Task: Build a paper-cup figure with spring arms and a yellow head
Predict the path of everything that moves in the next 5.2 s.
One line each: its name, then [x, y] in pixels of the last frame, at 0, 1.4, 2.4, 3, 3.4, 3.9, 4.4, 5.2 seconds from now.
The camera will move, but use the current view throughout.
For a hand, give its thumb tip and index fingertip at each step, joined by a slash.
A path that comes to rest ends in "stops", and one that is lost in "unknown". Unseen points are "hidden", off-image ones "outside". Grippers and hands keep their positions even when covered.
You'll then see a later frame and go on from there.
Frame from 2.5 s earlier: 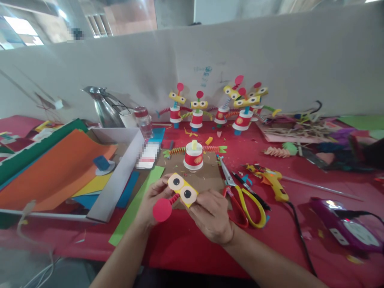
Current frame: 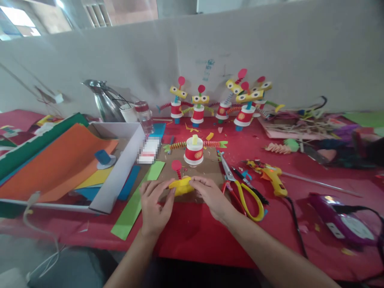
yellow hot glue gun: [271, 174] [271, 174] [271, 174] [271, 174] [271, 174] [271, 174] [253, 179] [210, 191]
right hand: [190, 181]/[190, 188] [183, 186]/[181, 188] [182, 190]/[178, 187] [184, 187]/[183, 181] [186, 186]/[183, 183] [231, 174]/[227, 166] unknown

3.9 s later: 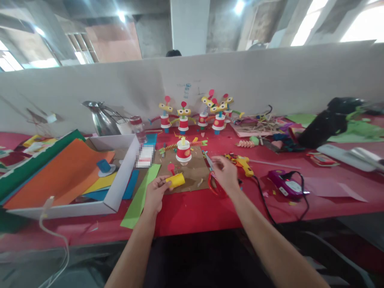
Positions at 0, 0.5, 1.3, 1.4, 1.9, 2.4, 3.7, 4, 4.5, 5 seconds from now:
yellow hot glue gun: [242, 162] [229, 166] [199, 174] [195, 176] [188, 181] [186, 181] [204, 174] [210, 170] [232, 163] [232, 163]

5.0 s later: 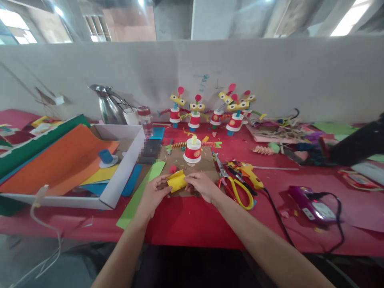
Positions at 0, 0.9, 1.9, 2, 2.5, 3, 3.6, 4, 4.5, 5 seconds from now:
yellow paper tube head with eyes and red antenna: [177, 182] [178, 181] [180, 181] [179, 181] [182, 181] [179, 177] [179, 170] [182, 171] [180, 172] [187, 175]
left hand: [174, 187]/[172, 176] [170, 186]/[173, 178] [172, 187]/[180, 185] [173, 187]/[180, 185] [176, 188]/[183, 186] [165, 175]/[161, 177] [178, 172]/[165, 170] [179, 173]/[168, 170] [176, 175]/[174, 177] [168, 173]/[169, 170]
right hand: [184, 180]/[183, 183] [184, 178]/[184, 179] [185, 177]/[184, 178] [185, 177]/[184, 178] [184, 175]/[184, 178] [185, 172]/[184, 175] [188, 172]/[186, 173] [184, 173]/[184, 176] [184, 172]/[185, 178] [193, 167]/[191, 169]

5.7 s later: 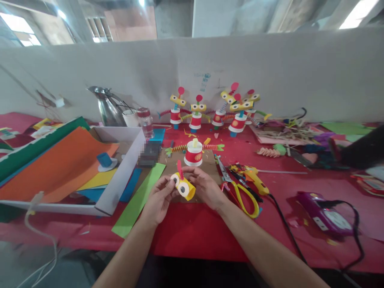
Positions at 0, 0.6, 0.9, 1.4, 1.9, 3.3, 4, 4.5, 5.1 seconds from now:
yellow paper tube head with eyes and red antenna: [183, 186] [189, 178] [188, 181] [187, 180] [186, 181] [186, 174] [187, 175] [184, 179] [184, 183]
left hand: [175, 181]/[173, 183] [180, 177]/[180, 168] [184, 178]/[185, 173] [178, 179]/[182, 174] [177, 177]/[180, 169] [185, 176]/[187, 177] [181, 173]/[183, 180] [178, 169]/[179, 174] [178, 183]/[182, 176]
right hand: [190, 179]/[184, 172] [193, 176]/[188, 172] [194, 179]/[188, 174] [194, 177]/[188, 175] [196, 174]/[190, 172] [189, 176]/[190, 180] [192, 173]/[191, 178] [196, 177]/[188, 173] [192, 180]/[186, 178]

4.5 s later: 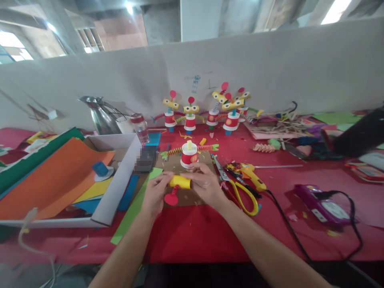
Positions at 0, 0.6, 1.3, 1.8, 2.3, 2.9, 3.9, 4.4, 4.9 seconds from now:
yellow paper tube head with eyes and red antenna: [181, 182] [181, 187] [177, 180] [177, 179] [179, 178] [173, 176] [173, 175] [171, 171] [170, 170]
yellow hot glue gun: [248, 171] [248, 171] [248, 171] [248, 171] [248, 171] [248, 171] [247, 171] [250, 165] [216, 182]
left hand: [173, 173]/[175, 178] [175, 187]/[179, 180] [170, 183]/[174, 173] [175, 181]/[176, 175] [171, 177]/[173, 170] [166, 175]/[166, 170] [163, 177]/[166, 170] [164, 174]/[165, 171] [164, 171]/[164, 173]
right hand: [192, 180]/[184, 176] [189, 183]/[183, 182] [188, 176]/[187, 179] [181, 183]/[184, 189] [183, 181]/[183, 183] [190, 174]/[187, 177] [250, 178]/[250, 177] [251, 161]/[249, 169] [207, 191]/[206, 185]

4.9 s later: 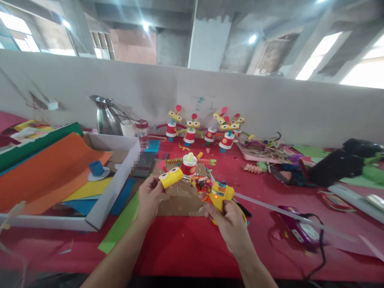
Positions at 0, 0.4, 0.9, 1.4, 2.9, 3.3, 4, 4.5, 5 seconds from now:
yellow paper tube head with eyes and red antenna: [171, 178] [171, 176] [171, 176] [171, 176] [198, 160] [202, 142] [193, 148] stops
yellow hot glue gun: [218, 193] [206, 197] [204, 196] [205, 196] hidden hidden [234, 179] stops
left hand: [166, 178]/[164, 180] [167, 178]/[164, 181] [167, 178]/[164, 182] [167, 178]/[165, 182] [186, 154]/[193, 155] [190, 154]/[185, 139] [194, 158]/[185, 148] stops
right hand: [207, 201]/[204, 196] [198, 204]/[196, 199] [196, 202]/[194, 198] [198, 202]/[196, 198] [205, 165]/[198, 162] [206, 143]/[204, 143] [199, 148]/[197, 149] [199, 150]/[197, 152] [199, 151]/[197, 155]

